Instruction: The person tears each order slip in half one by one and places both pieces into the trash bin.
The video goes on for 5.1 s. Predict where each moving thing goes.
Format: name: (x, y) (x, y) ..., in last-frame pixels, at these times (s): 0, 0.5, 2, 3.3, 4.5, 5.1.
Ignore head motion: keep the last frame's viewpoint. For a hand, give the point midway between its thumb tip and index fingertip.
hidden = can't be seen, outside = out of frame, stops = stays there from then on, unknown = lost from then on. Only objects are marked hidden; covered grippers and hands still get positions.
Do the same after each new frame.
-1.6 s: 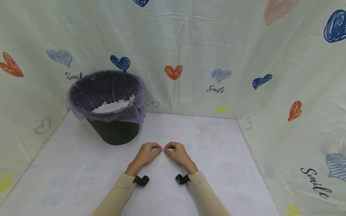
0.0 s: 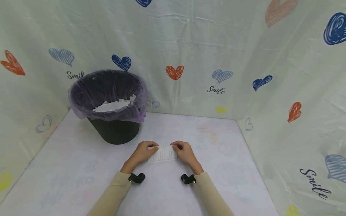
white printed order slip: (162, 154) (161, 153) (161, 151) (162, 151) (158, 149) (157, 149)
left hand: (157, 149) (149, 148) (147, 147) (147, 147) (145, 145) (144, 145)

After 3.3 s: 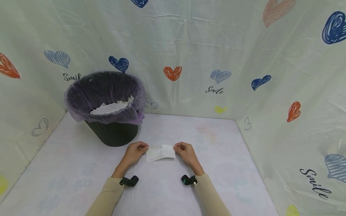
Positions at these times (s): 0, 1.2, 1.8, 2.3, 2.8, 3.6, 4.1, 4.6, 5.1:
white printed order slip: (161, 153) (157, 150) (156, 150) (155, 150) (153, 148) (151, 148) (152, 153) stops

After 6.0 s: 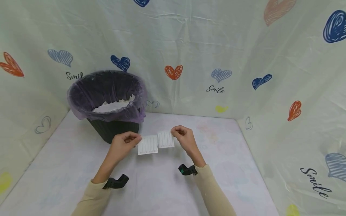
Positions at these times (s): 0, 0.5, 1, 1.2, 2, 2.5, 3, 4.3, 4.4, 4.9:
white printed order slip: (148, 145) (145, 143) (140, 133) (137, 129) (125, 114) (115, 109) (107, 100) (103, 97) (103, 97) (101, 99)
white order slip half: (165, 139) (164, 132) (161, 124) (159, 121) (153, 110) (146, 104) (138, 98) (126, 87) stops
left hand: (138, 139) (134, 137) (127, 127) (124, 123) (110, 106) (99, 101) (90, 92) (86, 92) stops
right hand: (169, 132) (168, 125) (165, 116) (164, 113) (158, 101) (151, 94) (142, 87) (130, 77) (130, 78) (130, 82)

